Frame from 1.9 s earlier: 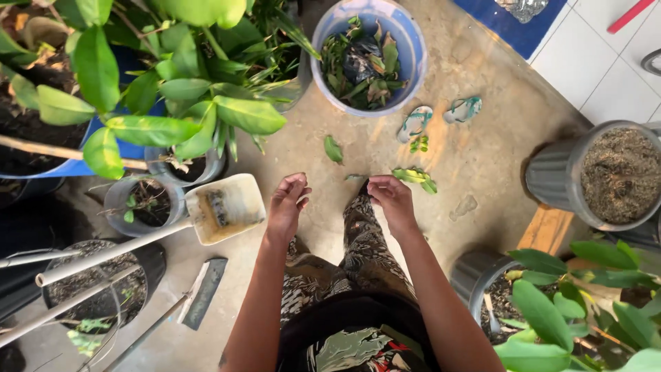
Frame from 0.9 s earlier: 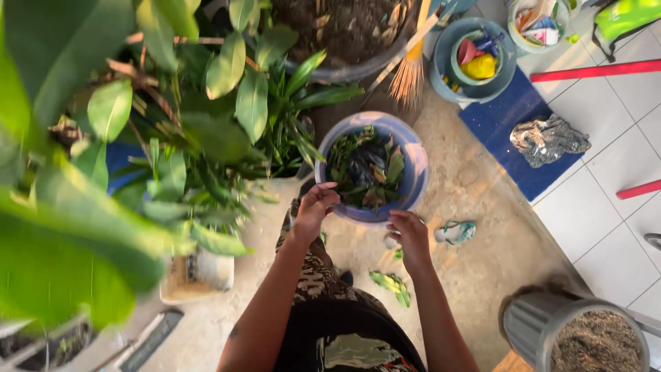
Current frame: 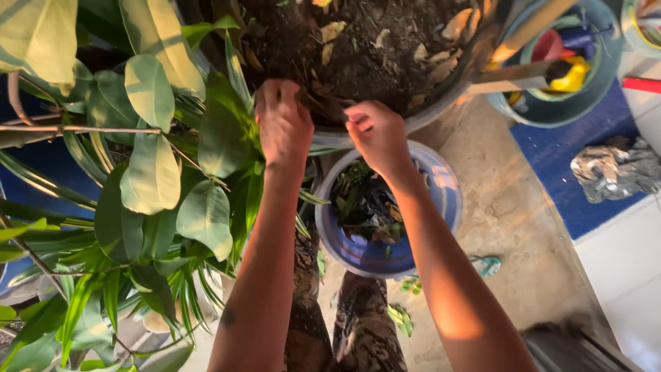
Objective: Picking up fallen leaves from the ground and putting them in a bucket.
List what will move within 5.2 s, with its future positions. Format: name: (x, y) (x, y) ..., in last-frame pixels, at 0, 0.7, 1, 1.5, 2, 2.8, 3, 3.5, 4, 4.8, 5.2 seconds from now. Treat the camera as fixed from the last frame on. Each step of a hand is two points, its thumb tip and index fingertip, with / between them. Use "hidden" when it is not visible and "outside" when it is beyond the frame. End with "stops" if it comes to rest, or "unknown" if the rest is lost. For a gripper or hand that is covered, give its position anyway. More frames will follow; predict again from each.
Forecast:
bunch of small dry leaves: (336, 109) (306, 100) (352, 65) (346, 120) (391, 73) (411, 223) (406, 232) hidden hidden hidden hidden
large dry brown leaves: hidden (234, 39) (231, 43) (278, 16) (329, 64) (306, 63) (300, 67) (409, 214) (384, 208) (381, 172) (381, 172)
left hand: (301, 104)/(299, 88) (283, 43)/(261, 20) (264, 38)/(241, 18) (274, 39)/(268, 30) (315, 110)/(316, 95) (325, 107)/(318, 92) (326, 110)/(320, 103) (405, 252)/(409, 242) (404, 257)/(398, 248) (427, 193)/(408, 195) (398, 111)/(391, 99)
right hand: (349, 123)/(351, 111) (313, 106)/(317, 98) (355, 74)/(361, 76) (356, 123)/(355, 114) (390, 83)/(391, 75) (427, 226)/(427, 223) (415, 240)/(416, 237) (415, 238)/(416, 233) (440, 251)/(434, 243) (421, 198)/(425, 191) (449, 86)/(461, 65)

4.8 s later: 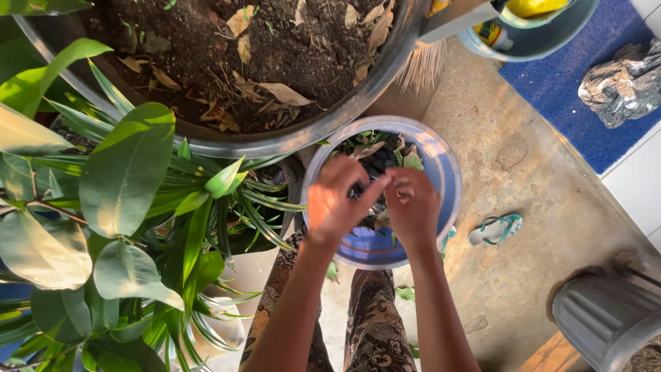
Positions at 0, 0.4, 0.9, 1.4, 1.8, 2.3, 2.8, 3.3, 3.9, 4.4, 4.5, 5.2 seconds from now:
narrow dry brown leaf: (364, 68) (364, 68) (363, 29) (388, 34) (398, 32) (402, 203) hidden hidden hidden hidden hidden hidden
left hand: (384, 176)/(362, 183) (326, 87)/(314, 75) (330, 85)/(310, 71) (334, 86)/(316, 73) (334, 89)/(315, 79) (338, 91)/(324, 75) (438, 342)/(438, 336) outside outside outside outside outside
right hand: (387, 180)/(390, 172) (381, 39)/(387, 9) (391, 21)/(385, 14) (414, 67)/(410, 49) (417, 72)/(421, 56) (419, 228)/(437, 221) (476, 317)/(465, 323) outside outside outside outside outside

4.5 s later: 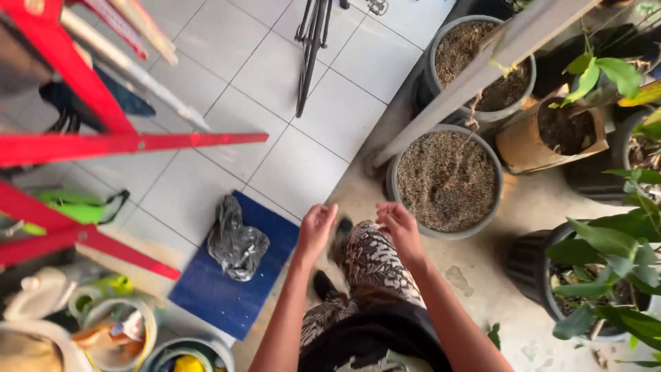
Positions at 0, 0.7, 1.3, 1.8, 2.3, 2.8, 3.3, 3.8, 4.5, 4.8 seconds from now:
left hand: (334, 203)/(332, 211) outside outside outside outside outside outside outside outside outside
right hand: (383, 214)/(379, 211) outside outside outside outside outside outside outside outside outside

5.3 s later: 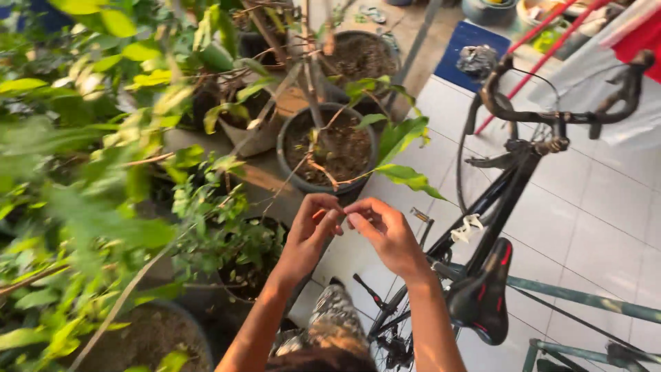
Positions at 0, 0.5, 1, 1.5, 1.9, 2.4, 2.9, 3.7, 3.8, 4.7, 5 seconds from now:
bunch of long green leaves: hidden hidden (257, 248) (257, 248) (256, 256) (273, 246) (274, 255) (278, 254) (278, 251) (287, 257) (289, 253)
green leaf with brown tip: hidden hidden hidden (249, 253) (249, 253) (249, 253) (249, 253) (251, 255) (252, 253) (268, 249) (271, 250)
left hand: (332, 215)/(335, 206) (341, 258)/(342, 251) (315, 269)/(317, 268) (267, 273)/(268, 274) (254, 260)/(248, 254) (266, 264)/(266, 255) (273, 280)/(279, 265) (245, 268)/(239, 264) (245, 267)/(238, 260) (261, 267)/(264, 255) (267, 273)/(269, 263)
right hand: (355, 218)/(348, 215) (385, 243)/(381, 241) (353, 267)/(351, 267) (300, 265)/(300, 267) (294, 271)/(293, 273) (298, 264)/(296, 267) (285, 273)/(286, 274) (286, 266)/(288, 269) (285, 265)/(288, 269) (289, 275)/(291, 274) (290, 272)/(291, 271)

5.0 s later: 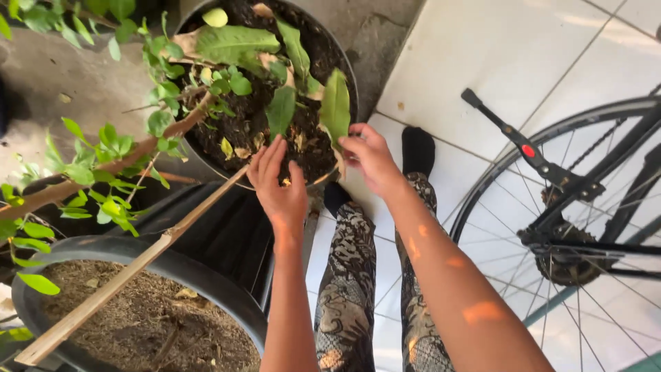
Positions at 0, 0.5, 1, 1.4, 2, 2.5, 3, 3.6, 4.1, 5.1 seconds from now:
bunch of long green leaves: (335, 106) (340, 113) (332, 100) (344, 92) (345, 85) (339, 85) (334, 90) (351, 92) (331, 108) (307, 109)
green leaf with brown tip: (282, 109) (304, 113) (319, 90) hidden hidden hidden hidden hidden hidden hidden
slender green leaf: (293, 48) (293, 48) (293, 48) (297, 46) (304, 58) (305, 114) (303, 117) (281, 168) hidden hidden
left hand: (291, 166)/(289, 142) (305, 176)/(296, 154) (289, 155)/(295, 140) (295, 69)/(275, 72) (306, 95)/(299, 96) (326, 142)/(322, 137) (324, 140)/(312, 133) (307, 159)/(305, 158) (317, 141)/(315, 136) (304, 126)/(304, 117)
right hand: (343, 139)/(346, 133) (331, 138)/(324, 132) (325, 129)/(339, 114) (343, 125)/(352, 105) (342, 117)/(341, 104) (339, 117)/(339, 112) (334, 122)/(339, 114) (338, 121)/(341, 115) (334, 141)/(334, 127) (328, 124)/(326, 111)

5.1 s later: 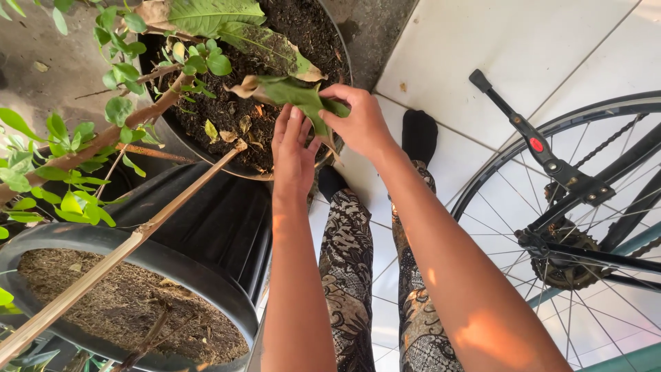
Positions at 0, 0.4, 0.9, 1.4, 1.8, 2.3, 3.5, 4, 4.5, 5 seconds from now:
bunch of long green leaves: (294, 97) (283, 106) (294, 88) (317, 113) (336, 131) (331, 125) (300, 91) (310, 111) (314, 111) (321, 93)
mottled green and brown leaf: (273, 50) (273, 50) (273, 50) (273, 50) (266, 49) (261, 46) (286, 144) (285, 141) (287, 166) (300, 131)
left hand: (295, 113)/(295, 102) (297, 114)/(287, 103) (245, 162)/(250, 149) (241, 115)/(238, 110) (322, 70)/(317, 56) (294, 75)/(285, 74) (280, 139)/(280, 136) (278, 147)/(278, 145) (279, 154)/(279, 151) (346, 141)/(343, 134)
right hand: (321, 112)/(319, 97) (318, 114)/(322, 96) (334, 103)/(335, 95) (351, 121)/(355, 112) (350, 133)/(351, 127) (358, 132)/(357, 125) (334, 117)/(332, 111) (331, 125)/(331, 121) (349, 113)/(348, 108) (348, 129)/(345, 121)

